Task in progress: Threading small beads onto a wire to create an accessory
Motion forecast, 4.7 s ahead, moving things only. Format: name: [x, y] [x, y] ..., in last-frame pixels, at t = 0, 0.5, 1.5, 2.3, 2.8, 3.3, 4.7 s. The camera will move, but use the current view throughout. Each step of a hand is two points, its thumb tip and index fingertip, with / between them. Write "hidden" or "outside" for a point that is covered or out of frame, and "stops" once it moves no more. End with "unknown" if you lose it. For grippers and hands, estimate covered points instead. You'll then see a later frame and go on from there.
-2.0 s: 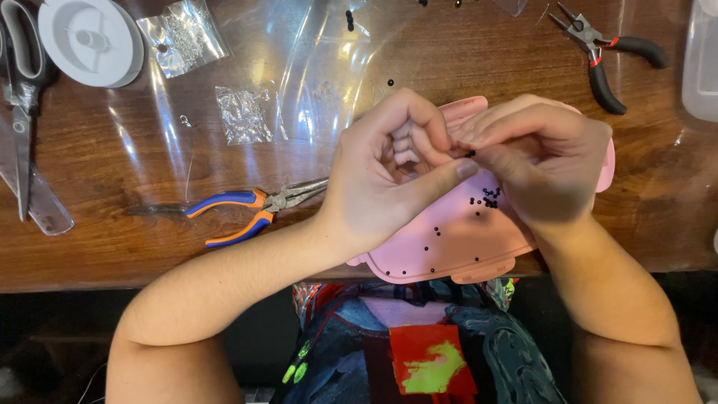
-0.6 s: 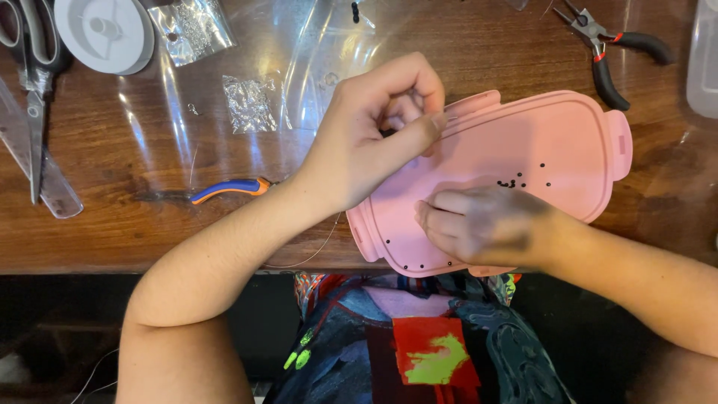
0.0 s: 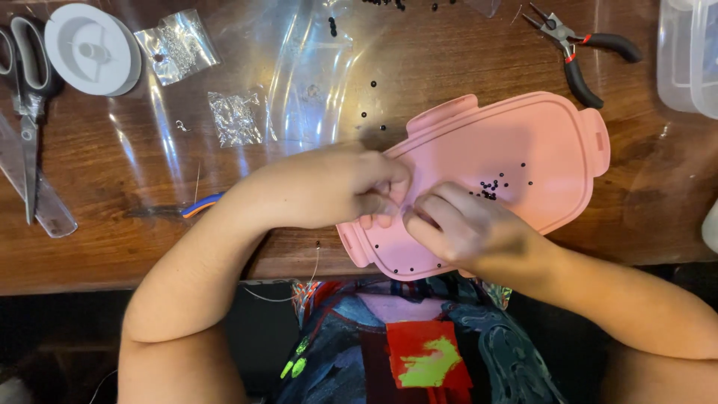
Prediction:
thin beading wire with black beads: [317, 247] [307, 234] [462, 177] stops
left hand: [391, 214]/[390, 206] [370, 148]/[375, 140] [459, 181]/[440, 191] [456, 178]/[436, 188] [456, 178]/[437, 190] [456, 181]/[438, 191] [457, 184]/[436, 192]
right hand: [421, 202]/[416, 211] [481, 145]/[488, 146] [476, 173]/[489, 140] [476, 175]/[487, 145] [471, 168]/[510, 143] [469, 173]/[515, 143] [472, 177]/[525, 146]

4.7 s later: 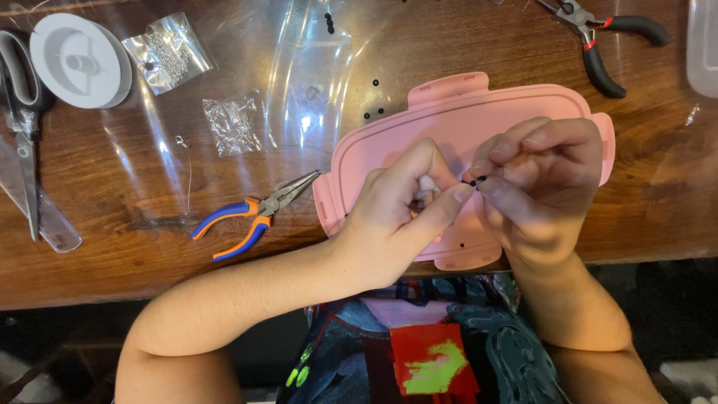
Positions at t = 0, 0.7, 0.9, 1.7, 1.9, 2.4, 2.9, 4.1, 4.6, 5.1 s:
thin beading wire with black beads: [468, 183] [467, 184] [473, 180] [468, 186] [468, 185] [467, 184] [466, 185] [451, 174] [463, 172] [463, 174]
left hand: [465, 192]/[442, 200] [464, 190]/[448, 198] [469, 186]/[467, 182] [470, 195]/[426, 188] [469, 192]/[426, 188] [468, 194]/[425, 189] [467, 193]/[424, 189] [437, 165]/[430, 177] [457, 177]/[441, 190] [458, 184]/[444, 192]
right hand: [480, 180]/[538, 147] [477, 189]/[539, 151] [488, 183]/[546, 144] [491, 166]/[530, 126] [490, 166]/[532, 123] [484, 171]/[532, 126] [480, 180]/[529, 130] [582, 118]/[580, 116] [497, 162]/[493, 158] [474, 168]/[469, 163]

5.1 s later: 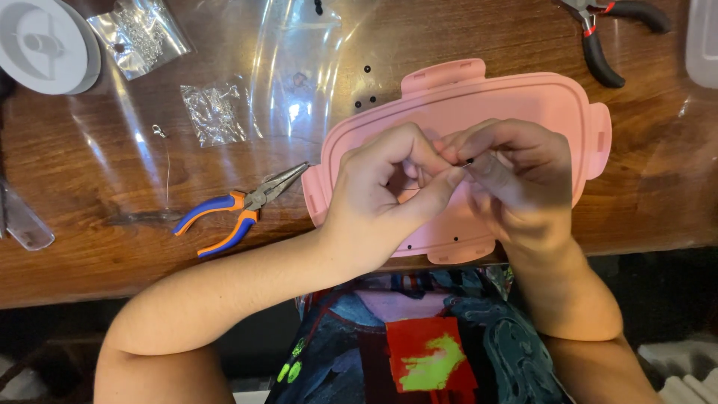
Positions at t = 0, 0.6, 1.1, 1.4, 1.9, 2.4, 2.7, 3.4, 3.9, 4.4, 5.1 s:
thin beading wire with black beads: [461, 166] [461, 169] [471, 167] [425, 166] [301, 269] [303, 267] [308, 263] [311, 263] [313, 263] [315, 264] [321, 265]
left hand: [455, 176]/[441, 185] [455, 175]/[441, 185] [466, 178]/[469, 160] [420, 135]/[417, 154] [409, 122]/[404, 139] [415, 129]/[408, 147] [419, 132]/[410, 151] [428, 144]/[415, 161] [431, 150]/[421, 166] [434, 155]/[421, 167] [439, 156]/[424, 168]
right hand: [471, 159]/[466, 154] [461, 171]/[466, 155] [484, 158]/[484, 158] [405, 233]/[393, 207] [360, 247]/[345, 241] [390, 270]/[356, 255] [403, 278]/[372, 263] [399, 281]/[387, 267] [418, 279]/[395, 261] [415, 267]/[401, 259] [402, 262]/[409, 267]

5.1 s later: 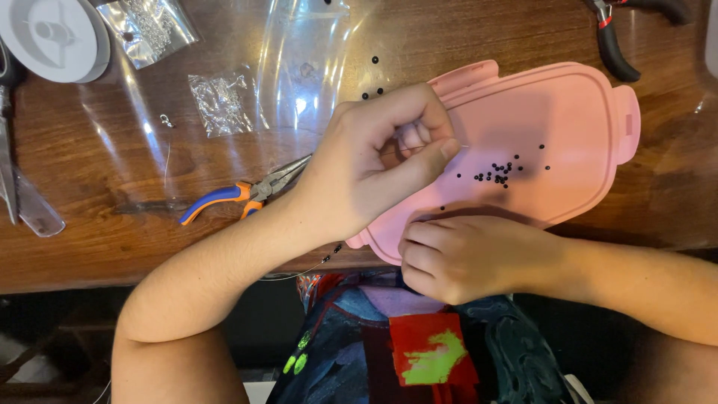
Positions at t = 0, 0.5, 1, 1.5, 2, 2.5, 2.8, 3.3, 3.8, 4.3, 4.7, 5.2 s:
thin beading wire with black beads: [332, 254] [476, 152] [477, 154] [480, 152] [479, 150] [479, 151] [474, 150] [475, 150] [475, 150] [472, 147] [327, 241] [313, 244]
left hand: [455, 144]/[439, 156] [478, 163]/[448, 129] [476, 157]/[422, 138] [478, 159]/[426, 142] [477, 155]/[424, 137] [479, 155]/[426, 141] [477, 157]/[424, 137] [478, 157]/[424, 137] [476, 155]/[422, 138] [482, 161]/[453, 128] [439, 100]/[430, 112] [435, 97]/[425, 108]
right hand: [412, 254]/[419, 260] [481, 145]/[520, 114] [491, 145]/[515, 117] [494, 141]/[526, 107] [489, 145]/[529, 109] [485, 149]/[531, 112] [475, 154]/[536, 129] [491, 136]/[537, 101] [492, 139]/[534, 103] [480, 123]/[559, 113] [433, 133]/[438, 125] [425, 146]/[405, 136]

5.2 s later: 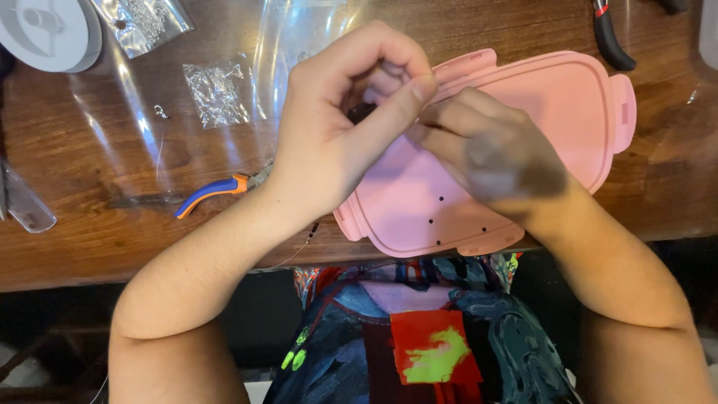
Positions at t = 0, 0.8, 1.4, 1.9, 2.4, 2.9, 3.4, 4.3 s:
thin beading wire with black beads: [312, 233] [321, 237] [315, 233] [311, 238] [312, 238] [308, 242] [314, 193] [422, 173]
left hand: [433, 83]/[423, 95] [405, 116]/[392, 120] [402, 106]/[385, 107] [402, 109]/[382, 111] [400, 109]/[380, 106] [406, 108]/[382, 109] [467, 159]/[465, 120] [469, 170]/[424, 158]
right hand: [422, 138]/[402, 128] [493, 227]/[483, 218] [458, 226]/[463, 224] [433, 218]/[457, 229] [419, 208]/[421, 219] [423, 217]/[411, 219] [486, 137]/[477, 132] [481, 147]/[484, 146]

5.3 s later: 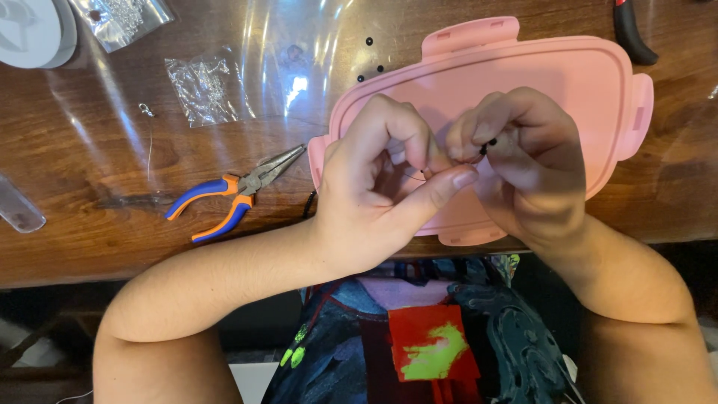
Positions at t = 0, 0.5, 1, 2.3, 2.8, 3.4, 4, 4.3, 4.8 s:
thin beading wire with black beads: [415, 176] [416, 177] [415, 177] [415, 178] [469, 168] [458, 135] [452, 138] [447, 128] [461, 132]
pinch of small black beads: [487, 146] [487, 149] [483, 155] [476, 164] [481, 165] hidden hidden hidden hidden
left hand: [468, 172]/[415, 168] [470, 174]/[416, 167] [467, 174]/[415, 169] [469, 177]/[416, 167] [473, 179]/[418, 156] [444, 127]/[463, 119] [444, 125]/[462, 127] [435, 116]/[466, 109] [448, 126]/[444, 88]
right hand: [492, 145]/[486, 136] [490, 150]/[489, 139] [484, 160]/[486, 145] [484, 170]/[528, 120] [496, 170]/[537, 142] [453, 163]/[465, 139] [445, 192]/[423, 179] [450, 190]/[431, 182] [479, 138]/[515, 127]

